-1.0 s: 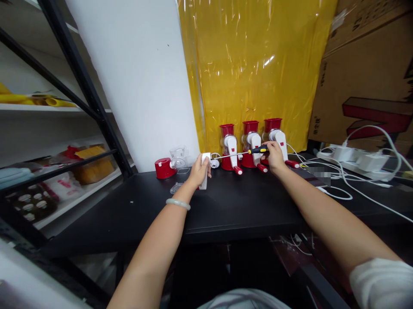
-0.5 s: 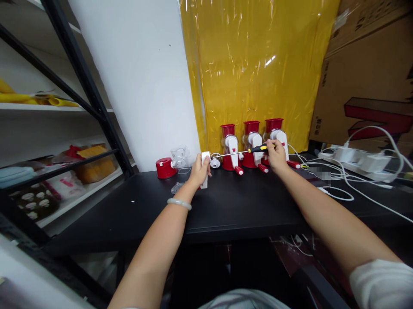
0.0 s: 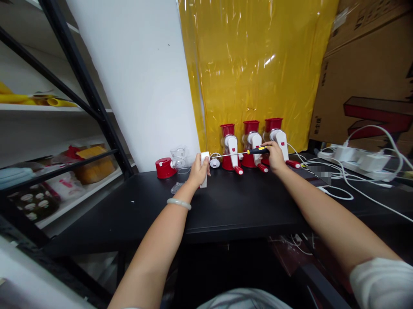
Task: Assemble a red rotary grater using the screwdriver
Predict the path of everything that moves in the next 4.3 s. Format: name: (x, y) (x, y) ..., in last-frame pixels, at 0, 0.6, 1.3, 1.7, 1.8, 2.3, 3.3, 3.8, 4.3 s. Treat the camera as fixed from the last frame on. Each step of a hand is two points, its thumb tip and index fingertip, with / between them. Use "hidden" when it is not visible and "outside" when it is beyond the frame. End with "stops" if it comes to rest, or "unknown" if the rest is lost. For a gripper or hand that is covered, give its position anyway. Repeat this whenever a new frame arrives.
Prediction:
black and yellow screwdriver: (250, 152) (250, 151) (247, 151) (247, 152) (247, 153) (242, 162) (240, 163) (240, 163) (248, 154)
white crank handle with red grip: (205, 169) (205, 168) (204, 167) (204, 167) (204, 168) (194, 170) (192, 181) (194, 182) (198, 171)
left hand: (208, 156)/(207, 161) (210, 156)/(207, 161) (208, 155)/(205, 160) (208, 155)/(205, 160) (208, 156)/(205, 159) (200, 151)/(199, 157) (204, 188)/(200, 179) (205, 185)/(204, 175) (210, 171)/(206, 160)
right hand: (265, 143)/(264, 145) (264, 142)/(264, 145) (262, 143)/(262, 145) (261, 142)/(261, 148) (261, 142)/(261, 148) (253, 148)/(255, 151) (249, 151)/(252, 152) (251, 150)/(253, 151) (262, 141)/(264, 145)

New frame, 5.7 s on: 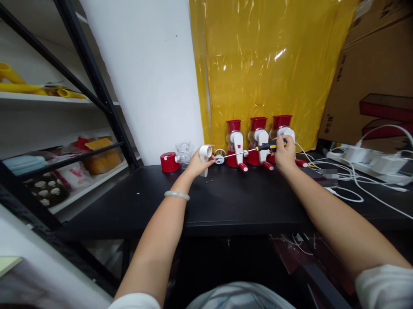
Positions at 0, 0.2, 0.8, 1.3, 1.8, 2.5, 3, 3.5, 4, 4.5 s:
left hand: (216, 160)/(214, 146) (217, 161)/(214, 147) (217, 162)/(215, 150) (218, 162)/(216, 151) (218, 164)/(215, 153) (217, 165)/(215, 154) (217, 166)/(215, 154) (216, 167)/(215, 154) (215, 165)/(214, 152) (210, 151)/(204, 150)
right hand: (278, 134)/(277, 139) (278, 134)/(277, 139) (277, 135)/(276, 139) (276, 135)/(276, 140) (275, 136)/(275, 140) (274, 136)/(275, 140) (271, 137)/(273, 141) (269, 140)/(271, 141) (266, 140)/(270, 142) (277, 134)/(279, 138)

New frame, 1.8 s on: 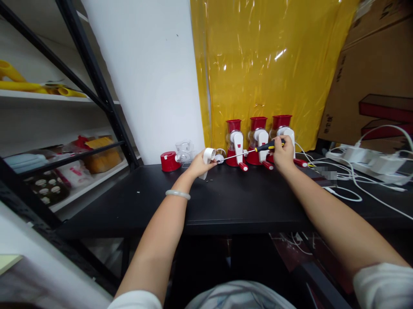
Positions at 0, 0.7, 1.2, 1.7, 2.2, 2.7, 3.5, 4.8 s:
black and yellow screwdriver: (256, 149) (256, 150) (254, 151) (253, 151) (252, 151) (257, 143) (248, 147) (248, 147)
white crank handle with red grip: (206, 164) (206, 164) (206, 165) (205, 165) (205, 164) (202, 159) (200, 155) (200, 155)
left hand: (218, 164)/(215, 153) (217, 164)/(215, 154) (217, 165)/(216, 154) (216, 166)/(216, 154) (215, 164)/(214, 152) (210, 151)/(204, 150) (206, 149)/(201, 145) (210, 150)/(203, 152)
right hand: (274, 136)/(275, 140) (274, 136)/(275, 140) (271, 137)/(273, 141) (269, 140)/(270, 141) (266, 141)/(270, 142) (277, 134)/(279, 138) (271, 139)/(271, 139) (270, 139)/(271, 139)

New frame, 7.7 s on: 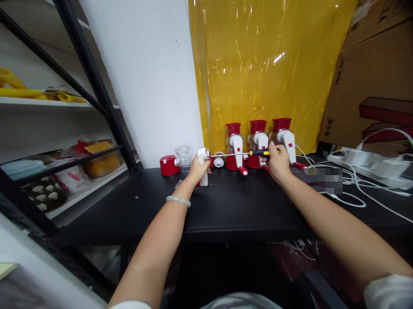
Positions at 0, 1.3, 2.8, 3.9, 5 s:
white crank handle with red grip: (204, 167) (206, 176) (205, 178) (204, 177) (205, 163)
left hand: (211, 161)/(207, 158) (217, 164)/(212, 157) (215, 164)/(211, 160) (215, 164)/(211, 160) (211, 158)/(204, 148)

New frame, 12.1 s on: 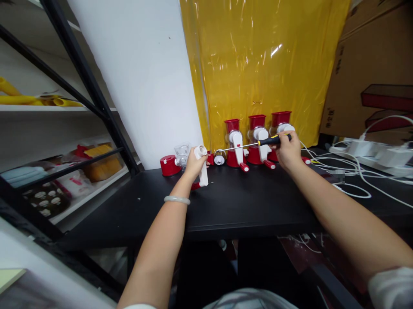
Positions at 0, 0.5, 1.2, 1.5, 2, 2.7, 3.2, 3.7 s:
white crank handle with red grip: (202, 167) (205, 157) (198, 155) stops
left hand: (210, 155)/(202, 150) (211, 152)/(202, 145) (210, 152)/(196, 147) (210, 152)/(196, 147) (210, 152)/(196, 147) (209, 152)/(197, 147) (207, 150)/(195, 146) (207, 149)/(193, 146)

